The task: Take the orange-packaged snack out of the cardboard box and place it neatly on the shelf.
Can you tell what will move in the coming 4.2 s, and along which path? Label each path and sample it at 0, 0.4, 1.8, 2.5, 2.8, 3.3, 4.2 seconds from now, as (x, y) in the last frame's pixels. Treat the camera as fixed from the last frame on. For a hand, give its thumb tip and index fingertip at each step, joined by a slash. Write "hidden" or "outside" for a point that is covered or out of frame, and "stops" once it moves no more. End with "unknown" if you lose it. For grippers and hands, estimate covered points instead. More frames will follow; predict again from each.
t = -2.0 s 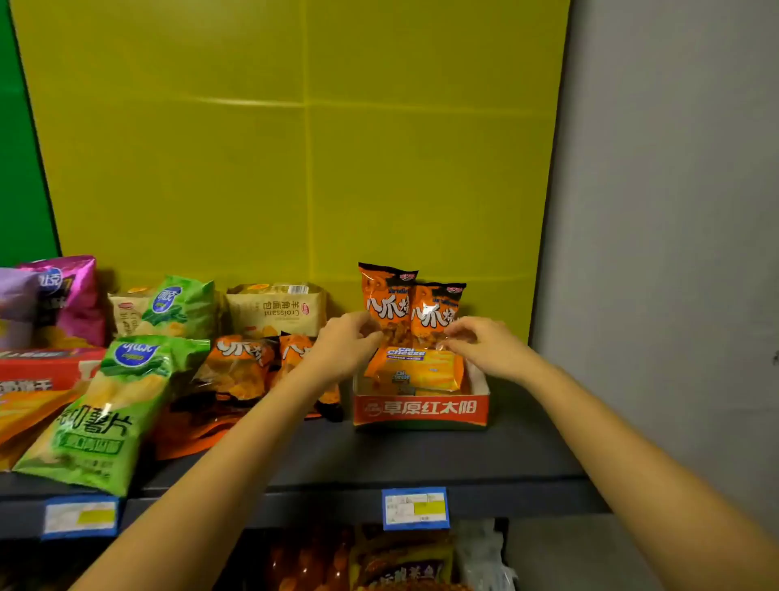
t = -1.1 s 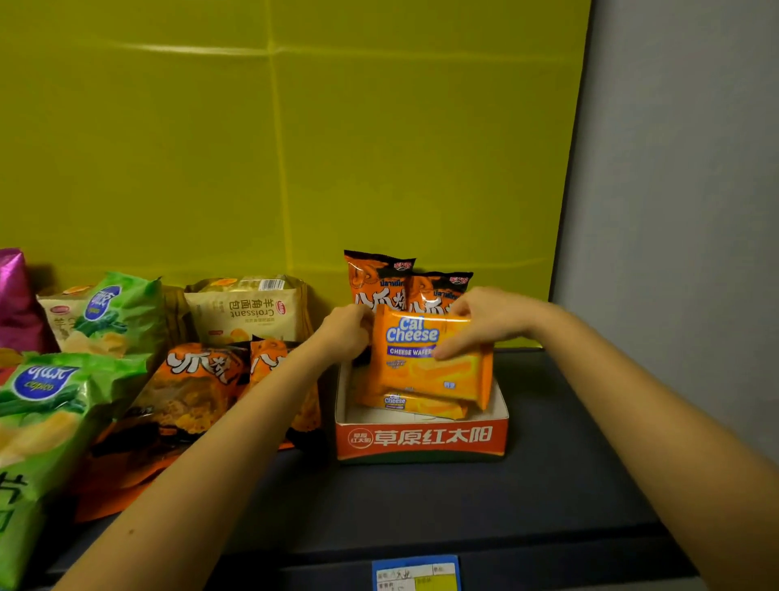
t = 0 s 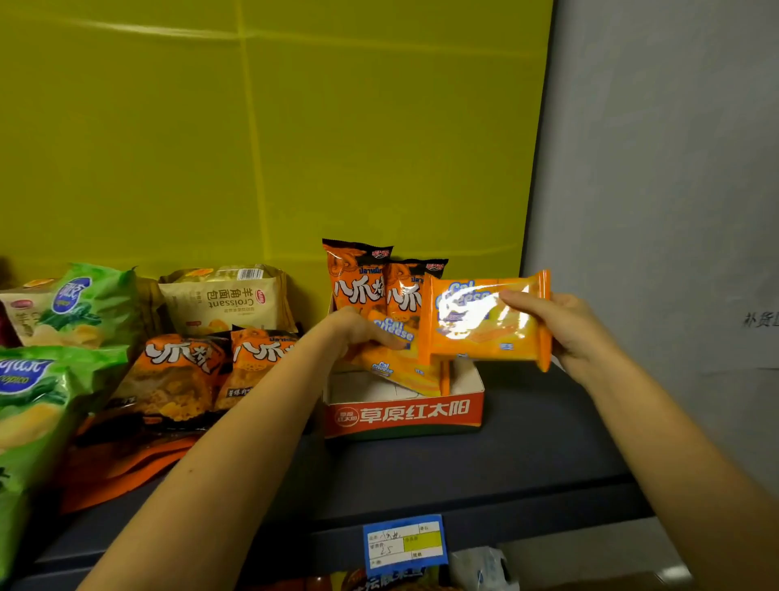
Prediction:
orange Cal Cheese wafer pack: (484, 319) (484, 331) outside outside outside outside outside
orange Cal Cheese wafer pack: (396, 353) (334, 304) hidden hidden outside outside outside
left hand: (405, 344)/(372, 321) (330, 291)/(323, 288) unknown
right hand: (499, 295)/(501, 297) (508, 293)/(501, 298) outside outside outside outside outside

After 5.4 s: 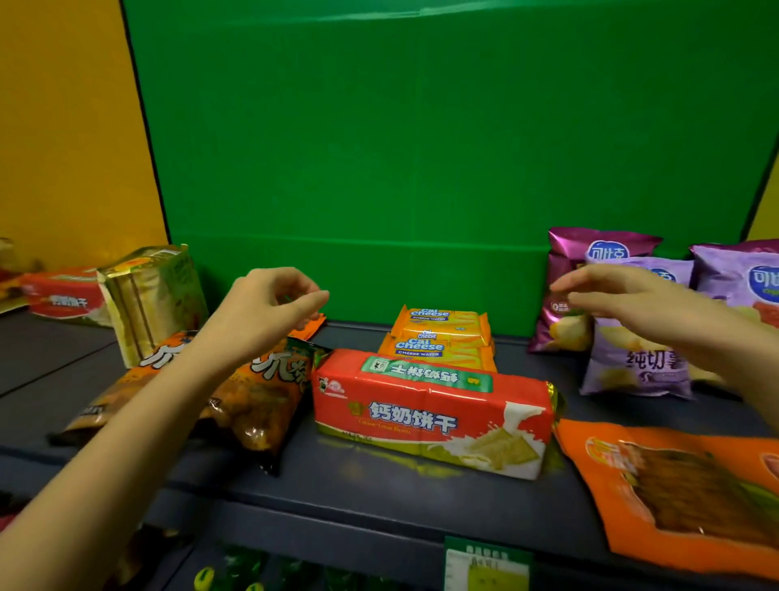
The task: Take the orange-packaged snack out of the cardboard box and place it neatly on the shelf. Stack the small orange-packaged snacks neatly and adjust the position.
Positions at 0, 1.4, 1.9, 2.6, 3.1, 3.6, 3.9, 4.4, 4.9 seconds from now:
flat orange spicy strip packet: (682, 494) outside (699, 299) (319, 189) (313, 214) (277, 265) (275, 280) (249, 308) (225, 309)
flat orange spicy strip packet: hidden outside (751, 381) (170, 230) (223, 286) (197, 316) (178, 328) stops
black and orange snack bag: (131, 388) (131, 388) (131, 388) (131, 388) (131, 388) (131, 388) (131, 388) (131, 388) (124, 406)
left hand: (327, 288)/(323, 301) outside/(704, 382) (682, 308)/(670, 300) (221, 228)/(219, 231) (258, 295)/(260, 293) (241, 318)/(245, 320) (210, 317)/(220, 323) (149, 327)/(166, 308) (91, 378)/(161, 335)
right hand: (566, 301)/(546, 296) outside outside (350, 181)/(339, 199) (341, 207)/(329, 219) (302, 263)/(288, 266) (296, 286)/(291, 286) (275, 288)/(291, 292) (166, 370)/(270, 340)

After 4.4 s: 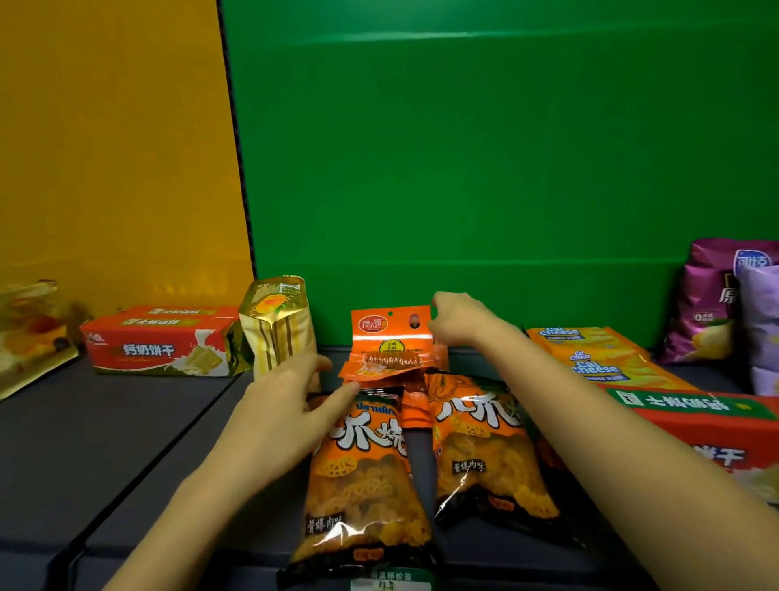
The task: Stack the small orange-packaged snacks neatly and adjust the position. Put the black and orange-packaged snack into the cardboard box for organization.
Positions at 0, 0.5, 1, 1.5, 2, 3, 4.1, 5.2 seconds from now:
black and orange snack bag: (362, 481) (365, 479) (353, 464) (733, 398) outside outside outside outside
black and orange snack bag: (487, 451) (463, 444) (466, 445) outside hidden hidden outside outside
left hand: (366, 379)/(340, 352) (385, 455)/(349, 385) (383, 476)/(314, 378) (711, 395)/(673, 344) outside outside outside outside
right hand: (431, 320)/(437, 321) (415, 430)/(479, 380) (453, 433)/(501, 360) outside unknown

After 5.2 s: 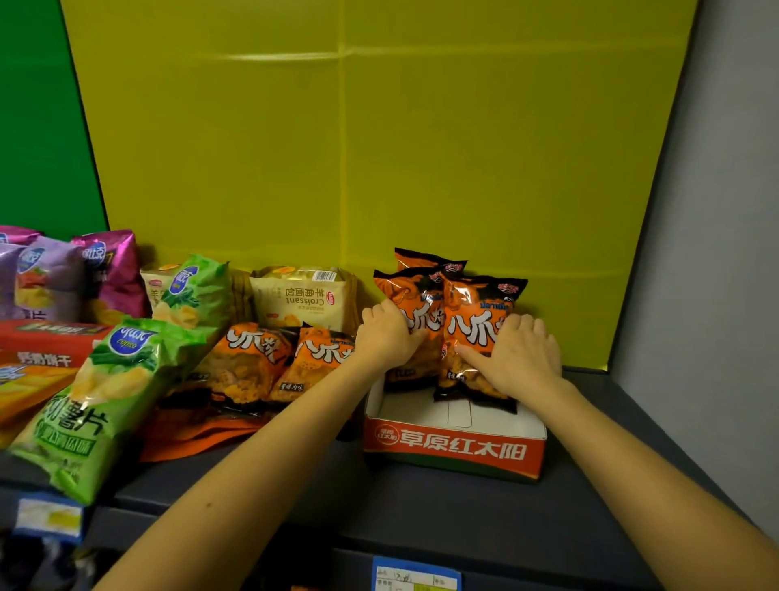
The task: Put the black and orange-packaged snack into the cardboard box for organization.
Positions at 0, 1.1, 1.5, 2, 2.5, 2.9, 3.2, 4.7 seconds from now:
black and orange snack bag: (411, 327) (351, 345) stops
black and orange snack bag: (243, 363) (262, 360) (256, 363) (252, 293) (376, 249) (421, 329) (423, 344) (410, 344)
black and orange snack bag: (314, 368) (322, 372) (321, 372) (324, 305) (508, 268) (585, 300) (528, 305) (483, 358)
left hand: (426, 325)/(388, 304) (276, 359)/(230, 331) (274, 361)/(229, 333) (272, 288)/(217, 261) (404, 250)/(342, 226) (445, 324)/(382, 294) (444, 345)/(395, 303) (419, 355)/(384, 324)
right hand: (456, 339)/(510, 317) (292, 344)/(328, 323) (284, 371)/(357, 336) (289, 310)/(352, 288) (453, 275)/(504, 246) (552, 293)/(580, 275) (518, 304)/(533, 291) (485, 341)/(545, 294)

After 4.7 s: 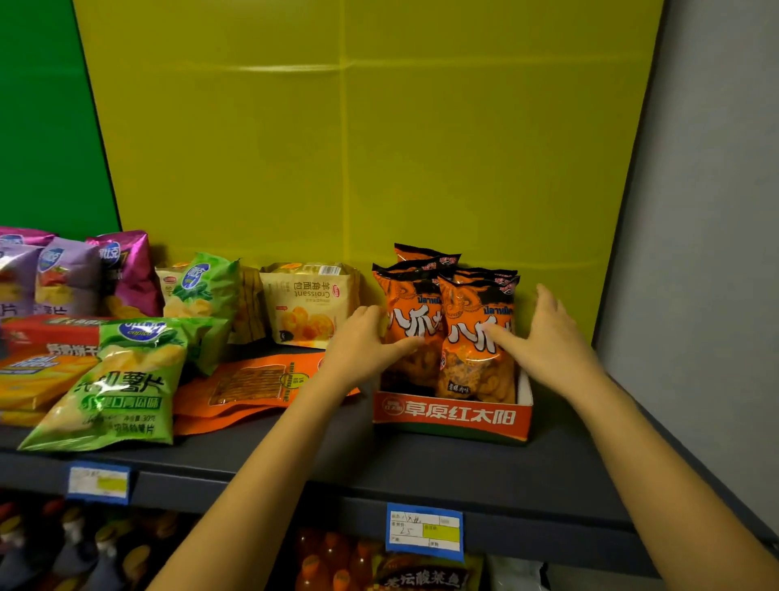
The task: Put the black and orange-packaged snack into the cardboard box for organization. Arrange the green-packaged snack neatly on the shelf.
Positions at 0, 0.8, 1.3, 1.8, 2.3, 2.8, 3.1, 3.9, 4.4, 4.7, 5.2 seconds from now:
green potato chip bag: (122, 384) (122, 384) (119, 378) (230, 273) (275, 280) (260, 260) (198, 246) outside outside outside outside
green potato chip bag: (203, 295) (203, 295) (203, 295) (201, 309) (213, 312) (185, 227) (12, 207) outside outside outside outside
left hand: (420, 336)/(388, 311) outside outside (179, 302)/(172, 290) (203, 328)/(199, 306) (182, 227)/(144, 211) (10, 207)/outside outside outside outside outside
right hand: (479, 322)/(531, 280) (118, 376)/(197, 350) (81, 377)/(183, 350) (184, 274)/(284, 257) (252, 285)/(306, 261) (224, 268)/(299, 244) (167, 253)/(233, 233) outside outside outside outside/(47, 255)

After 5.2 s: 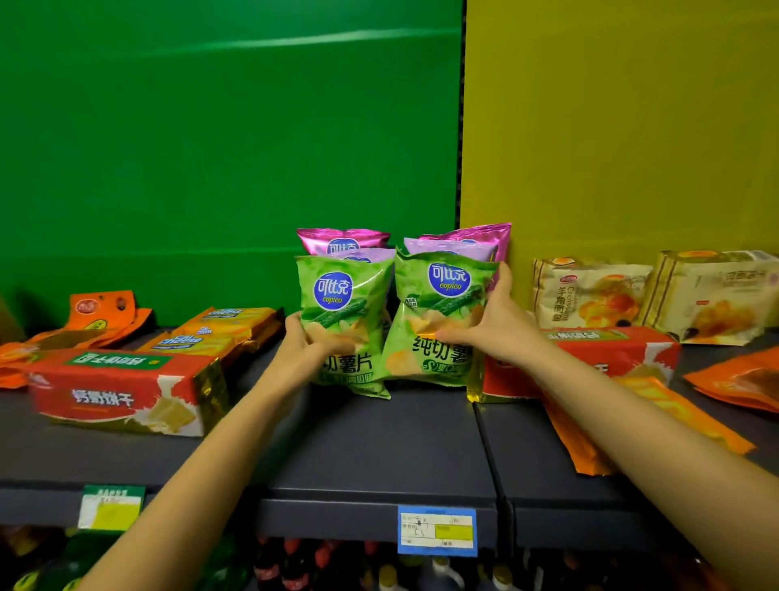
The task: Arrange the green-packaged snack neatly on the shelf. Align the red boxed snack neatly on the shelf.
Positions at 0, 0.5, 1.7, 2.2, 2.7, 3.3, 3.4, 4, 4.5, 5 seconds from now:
green potato chip bag: (438, 319) (427, 327) (421, 331) (421, 331) (421, 331) (421, 331) (421, 331) hidden hidden hidden
long red biscuit box: (578, 361) (578, 361) (578, 360) hidden hidden (205, 362) (134, 379) outside outside outside
long red biscuit box: (124, 392) (124, 392) (124, 392) (124, 392) (40, 403) outside outside outside outside outside
left hand: (360, 348)/(326, 319) (359, 351)/(322, 330) (322, 373)/(319, 373) unknown
right hand: (429, 331)/(495, 259) (417, 330)/(479, 272) (589, 392)/(564, 339) unknown

